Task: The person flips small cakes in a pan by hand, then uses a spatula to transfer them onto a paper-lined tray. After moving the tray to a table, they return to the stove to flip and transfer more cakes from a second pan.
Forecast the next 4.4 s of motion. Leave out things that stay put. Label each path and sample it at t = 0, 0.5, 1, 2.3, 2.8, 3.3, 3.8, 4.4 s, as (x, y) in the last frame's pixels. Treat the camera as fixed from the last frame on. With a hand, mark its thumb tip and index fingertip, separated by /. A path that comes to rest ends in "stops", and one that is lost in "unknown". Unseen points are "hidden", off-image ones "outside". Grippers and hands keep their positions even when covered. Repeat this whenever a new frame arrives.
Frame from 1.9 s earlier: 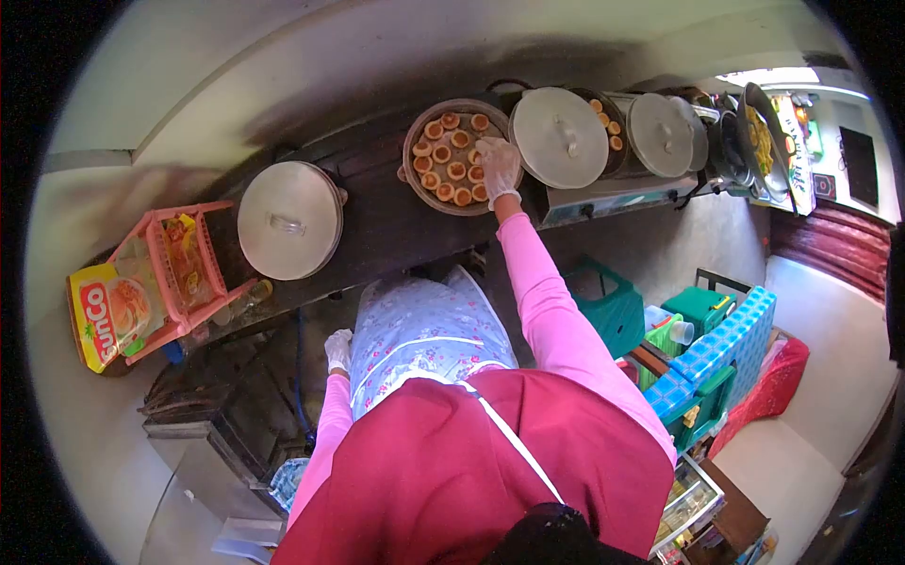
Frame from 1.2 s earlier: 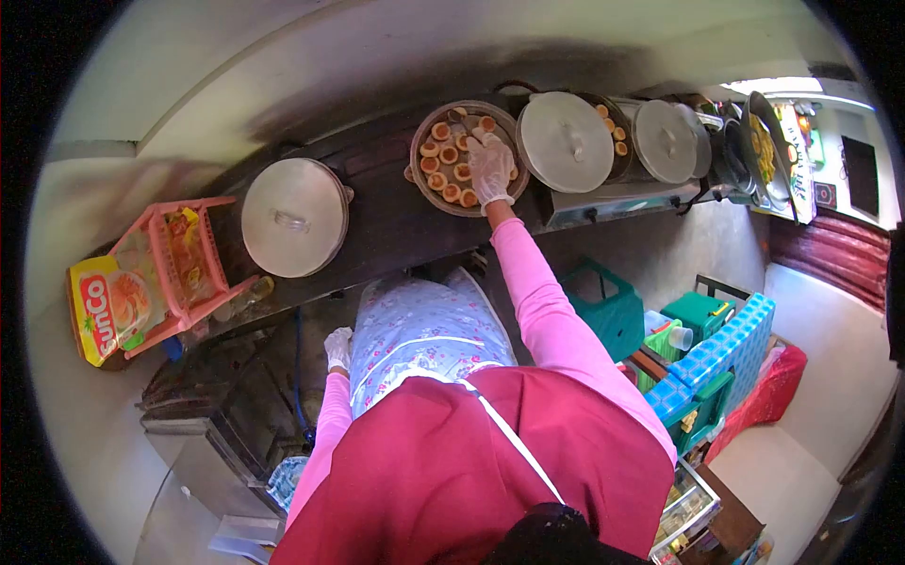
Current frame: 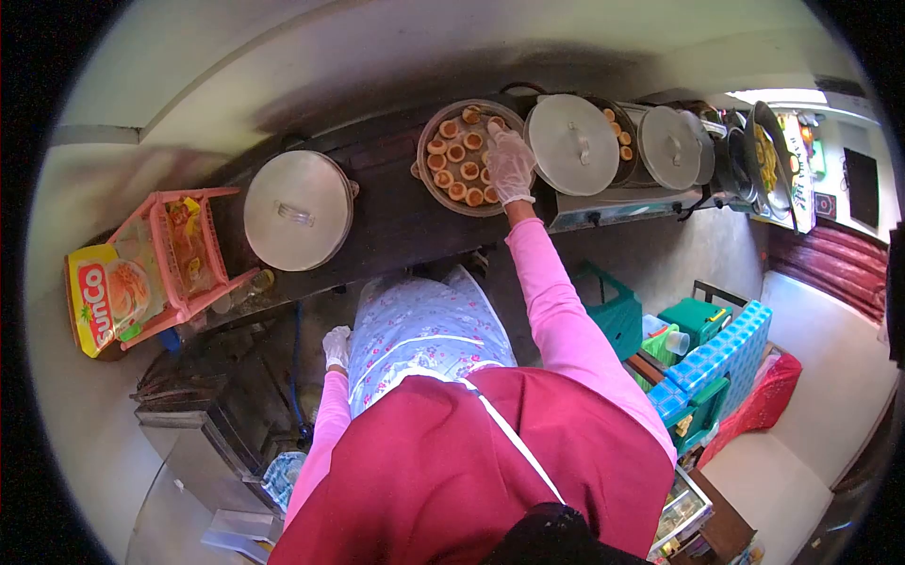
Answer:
small wooden-handled turner: (489, 120) (493, 134) (467, 159) (508, 197) (514, 184) (297, 213) (337, 175) (371, 170)
shiny aluminium pan lid: (297, 210) (297, 210) (297, 210) (297, 210) (297, 210) (293, 215) (360, 176) (388, 181)
left hand: (347, 329)/(348, 327) (347, 327)/(350, 326) (348, 324)/(351, 323) (375, 338)/(374, 339) (390, 350)/(390, 352) (323, 343)/(326, 343) (316, 382)/(317, 383) (307, 361)/(311, 360)
right hand: (491, 143)/(493, 130) (488, 152)/(492, 140) (472, 172)/(475, 164) (514, 210)/(516, 202) (516, 195)/(517, 191) (318, 232)/(326, 221) (347, 192)/(367, 184) (381, 184)/(406, 186)

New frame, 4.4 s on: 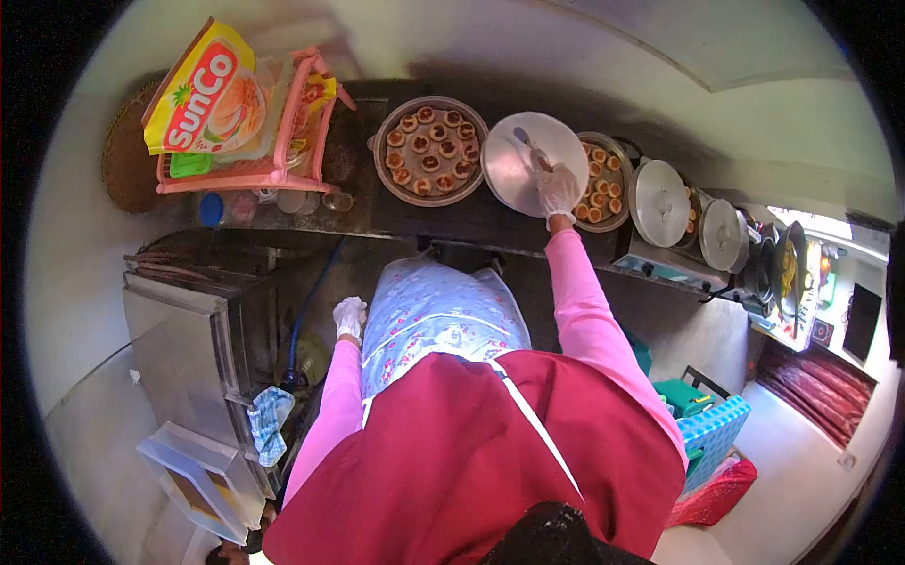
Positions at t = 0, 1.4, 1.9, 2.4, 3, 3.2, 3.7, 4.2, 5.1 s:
small wooden-handled turner: (532, 147) (460, 155) (446, 157) (429, 147) (431, 151) (429, 150) (443, 169) (442, 169) (443, 125)
right hand: (538, 161)/(551, 174) (458, 172)/(463, 163) (446, 167)/(454, 162) (429, 159)/(435, 149) (438, 164)/(441, 159) (429, 161)/(434, 153) (453, 179)/(455, 174) (441, 178)/(446, 171) (440, 137)/(445, 128)

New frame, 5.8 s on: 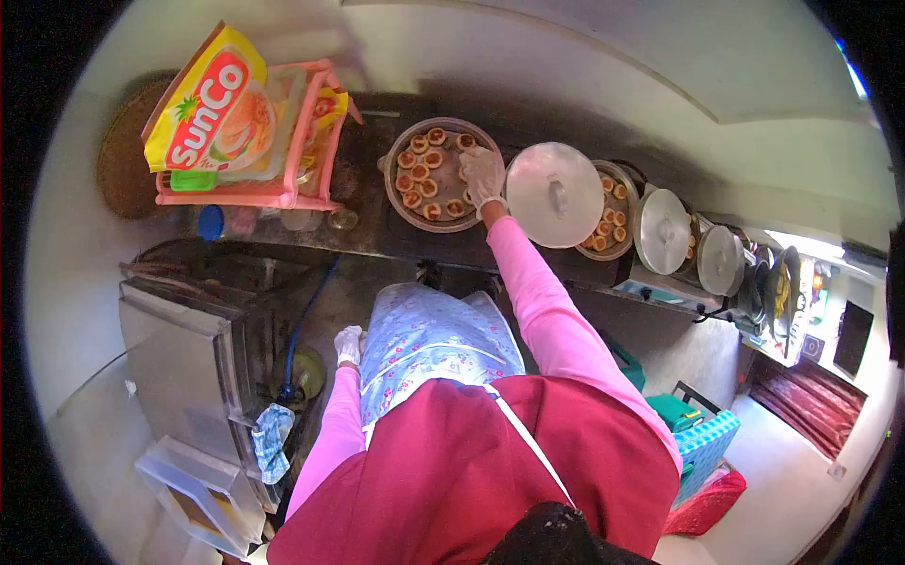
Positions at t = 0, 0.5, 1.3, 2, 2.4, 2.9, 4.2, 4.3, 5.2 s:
small wooden-handled turner: (461, 153) (446, 138) (435, 159) (426, 182) (417, 171) (427, 180) (433, 222) (433, 222) (450, 225)
right hand: (462, 157)/(468, 152) (449, 150)/(452, 140) (439, 165)/(442, 160) (436, 192)/(441, 188) (425, 180)/(431, 178) (430, 201)/(437, 190) (439, 233)/(443, 230) (444, 233)/(447, 229) (457, 237)/(460, 232)

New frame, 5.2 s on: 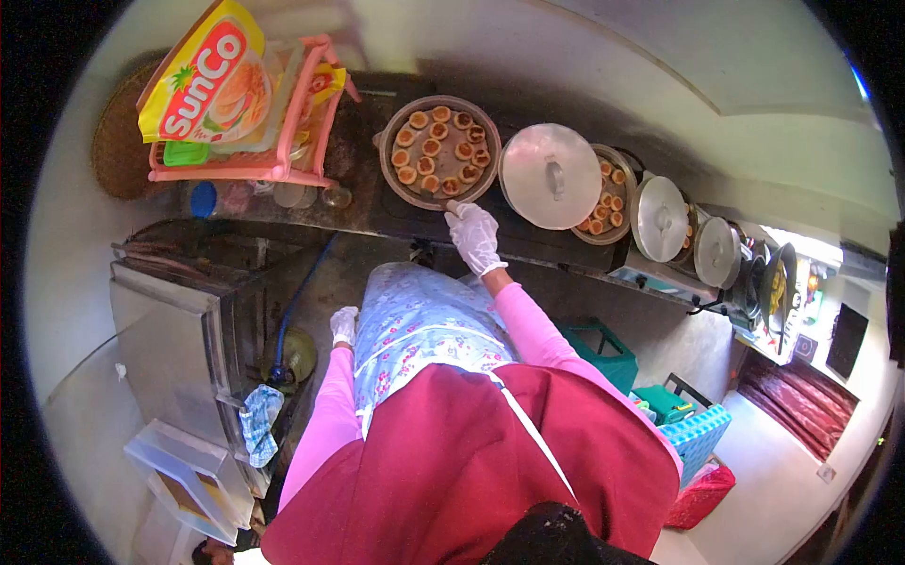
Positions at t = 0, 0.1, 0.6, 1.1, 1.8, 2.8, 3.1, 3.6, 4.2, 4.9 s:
small wooden-handled turner: (444, 201) (462, 193) (456, 200) (457, 200) (498, 182) (459, 172) (462, 177) (458, 162) (486, 189) (498, 158)
right hand: (451, 214)/(454, 208) (469, 207)/(471, 201) (468, 212)/(470, 205) (469, 211)/(471, 204) (496, 197)/(501, 198) (463, 187)/(465, 179) (469, 188)/(473, 183) (467, 174)/(470, 166) (487, 195)/(486, 193) (486, 182)/(499, 165)

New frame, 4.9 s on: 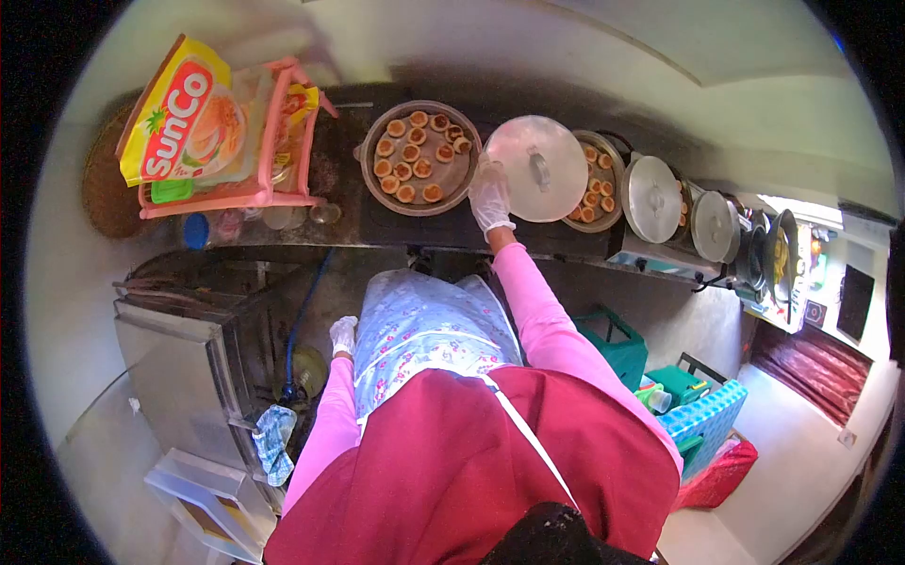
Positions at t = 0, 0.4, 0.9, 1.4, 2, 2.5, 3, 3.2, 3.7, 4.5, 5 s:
small wooden-handled turner: (478, 157) (466, 161) (472, 151) (455, 127) (461, 136) (439, 124) (449, 130) (454, 145) (461, 152) (598, 349) (599, 499)
left hand: (355, 318)/(354, 319) (356, 318)/(356, 320) (353, 316)/(353, 319) (353, 315)/(355, 318) (354, 315)/(355, 317) (355, 314)/(355, 318) (354, 310)/(355, 313) (356, 314)/(355, 316) (352, 307)/(349, 311) (428, 254)/(423, 257) (534, 274)/(525, 275)
right hand: (469, 183)/(480, 164) (466, 187)/(469, 176) (465, 168)/(468, 162) (449, 140)/(456, 128) (466, 144)/(466, 141) (438, 134)/(442, 125) (450, 152)/(455, 143) (456, 155)/(461, 147) (465, 166)/(470, 158) (578, 360)/(580, 349) (589, 499)/(588, 499)

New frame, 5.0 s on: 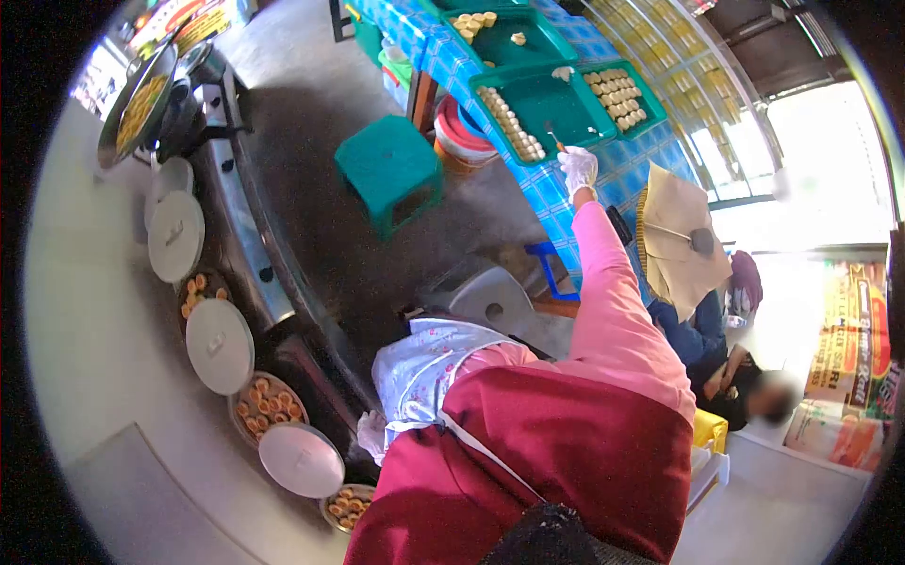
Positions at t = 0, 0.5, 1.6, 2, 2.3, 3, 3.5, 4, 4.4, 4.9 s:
dull aluminium pan lid: (219, 345) (219, 345) (219, 345) (219, 345) (219, 345) (219, 345) (223, 344) (226, 344) (183, 314) (172, 217)
paper-lined woven tray: (682, 243) (682, 243) (683, 245) (679, 237) (565, 200) (289, 319) (230, 414) (276, 497) (291, 492) (299, 489)
long metal spatula: (684, 236) (684, 236) (685, 237) (683, 221) (561, 186) (290, 301) (243, 409) (319, 514) (340, 504) (349, 497)
left hand: (360, 417)/(366, 410) (299, 328)/(304, 323) (364, 330)/(366, 323) (416, 297)/(420, 290) (442, 232)/(464, 232) (313, 378)/(313, 370) (298, 462)/(294, 452) (358, 522)/(355, 509) (367, 500)/(365, 485) (367, 502)/(364, 489)
right hand: (561, 154)/(562, 150) (597, 165)/(610, 176) (652, 267)/(653, 279) (663, 301)/(674, 294) (633, 283)/(635, 271) (451, 154)/(447, 148) (167, 293)/(160, 291) (219, 345)/(213, 343) (173, 314)/(175, 310) (159, 220)/(163, 209)

